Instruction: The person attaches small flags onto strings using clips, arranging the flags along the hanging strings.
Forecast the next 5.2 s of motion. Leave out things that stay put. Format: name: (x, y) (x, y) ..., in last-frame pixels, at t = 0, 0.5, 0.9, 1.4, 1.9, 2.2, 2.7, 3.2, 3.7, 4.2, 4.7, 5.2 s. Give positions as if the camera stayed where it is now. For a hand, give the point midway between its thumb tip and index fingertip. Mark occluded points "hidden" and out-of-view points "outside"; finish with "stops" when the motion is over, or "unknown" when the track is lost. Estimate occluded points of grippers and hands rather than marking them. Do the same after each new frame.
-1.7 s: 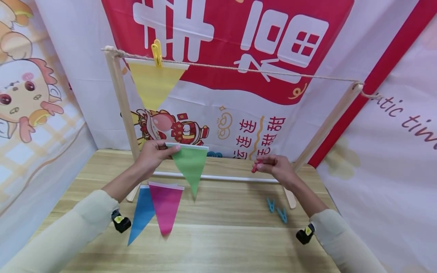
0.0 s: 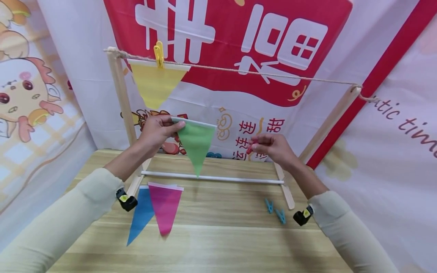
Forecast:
green triangular flag: (196, 141) (199, 138) (200, 135) (203, 129) (206, 124) (207, 121) (211, 115) (211, 112) (214, 107) (219, 100) stops
red clothespin: (251, 148) (248, 143) (248, 140) (248, 132) (246, 126) (246, 121) (244, 116) (246, 108) (245, 102) (244, 96) (247, 89) (243, 76)
left hand: (182, 123) (181, 119) (183, 116) (183, 107) (186, 101) (188, 97) (190, 91) (191, 87) (194, 81) (197, 77) (200, 76) (201, 75)
right hand: (248, 143) (246, 139) (245, 135) (245, 128) (244, 120) (244, 115) (242, 108) (243, 100) (243, 92) (241, 86) (245, 78) (242, 63)

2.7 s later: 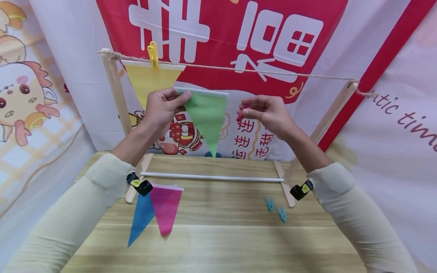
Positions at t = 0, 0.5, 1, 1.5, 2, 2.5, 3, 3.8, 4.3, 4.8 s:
green triangular flag: (208, 114) (207, 111) (210, 106) (214, 99) (217, 98) stops
red clothespin: (241, 114) (242, 107) (241, 100) (240, 94) (242, 87) (238, 74) (233, 60) (217, 56) (214, 63) (211, 65)
left hand: (186, 91) (186, 87) (189, 81) (192, 77) (194, 76) (196, 74) (197, 73) (196, 72) stops
right hand: (238, 107) (239, 98) (238, 91) (237, 84) (240, 76) (236, 61) (230, 45) (211, 41) (206, 48) (202, 54)

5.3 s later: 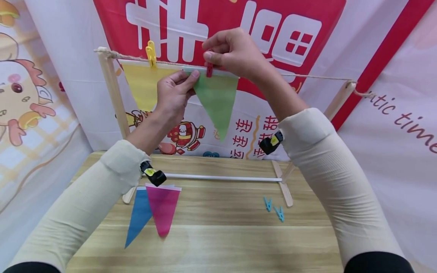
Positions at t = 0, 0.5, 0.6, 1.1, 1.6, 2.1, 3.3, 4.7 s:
left hand: (195, 69) (194, 70) (194, 71) (193, 73) (192, 79) (193, 87) (185, 106) (173, 132)
right hand: (200, 53) (203, 51) (205, 53) (210, 48) (222, 45) (224, 58) (236, 97) (251, 136)

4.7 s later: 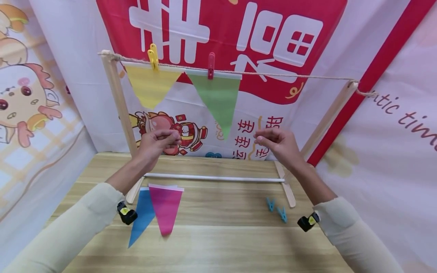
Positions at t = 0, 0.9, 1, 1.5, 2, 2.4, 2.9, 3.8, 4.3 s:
pink triangular flag: (165, 205) (165, 205) (165, 205) (165, 205) (165, 205) (165, 205) (167, 205) (167, 205) (172, 197)
left hand: (176, 133) (174, 152) (174, 155) (173, 165) (170, 173) (170, 178) (162, 185) (160, 188) (163, 180)
right hand: (252, 136) (252, 160) (253, 164) (257, 176) (265, 187) (269, 190) (267, 194) (263, 198) (259, 196)

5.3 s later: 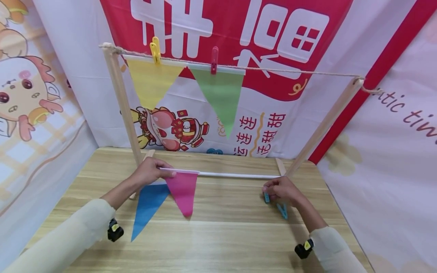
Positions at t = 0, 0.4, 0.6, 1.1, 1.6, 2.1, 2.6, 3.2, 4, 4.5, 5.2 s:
pink triangular flag: (183, 189) (188, 187) (191, 186) (194, 186) (200, 181) (202, 173) (205, 168) (208, 162) (214, 149) (219, 146) (224, 140)
teal clothespin: (266, 196) (267, 192) (267, 190) (268, 186) (267, 182) (266, 175) (266, 169) (266, 160) (269, 146) (268, 138) (269, 125)
left hand: (173, 172) (178, 168) (180, 167) (185, 167) (190, 161) (192, 152) (194, 150) (197, 142) (200, 130) (205, 126) (209, 120)
right hand: (260, 189) (261, 185) (260, 183) (260, 177) (260, 173) (260, 165) (259, 161) (259, 151) (261, 138) (261, 129) (262, 115)

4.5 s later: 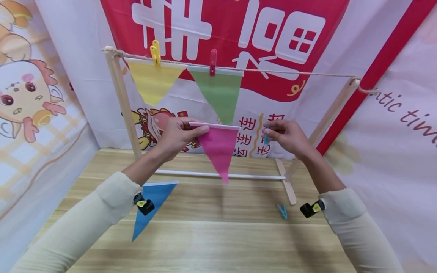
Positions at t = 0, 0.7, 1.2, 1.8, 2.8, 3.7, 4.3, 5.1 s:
pink triangular flag: (218, 146) (223, 140) (226, 137) (230, 134) (237, 129) (244, 120) (251, 116) (264, 110)
teal clothespin: (266, 138) (267, 126) (270, 118) (269, 114) (269, 102) (275, 87) (277, 77) (275, 64)
left hand: (205, 127) (209, 120) (210, 116) (214, 111) (220, 108) (225, 100) (234, 94) (244, 87)
right hand: (260, 129) (261, 116) (263, 108) (263, 101) (262, 90) (269, 73) (271, 63) (268, 50)

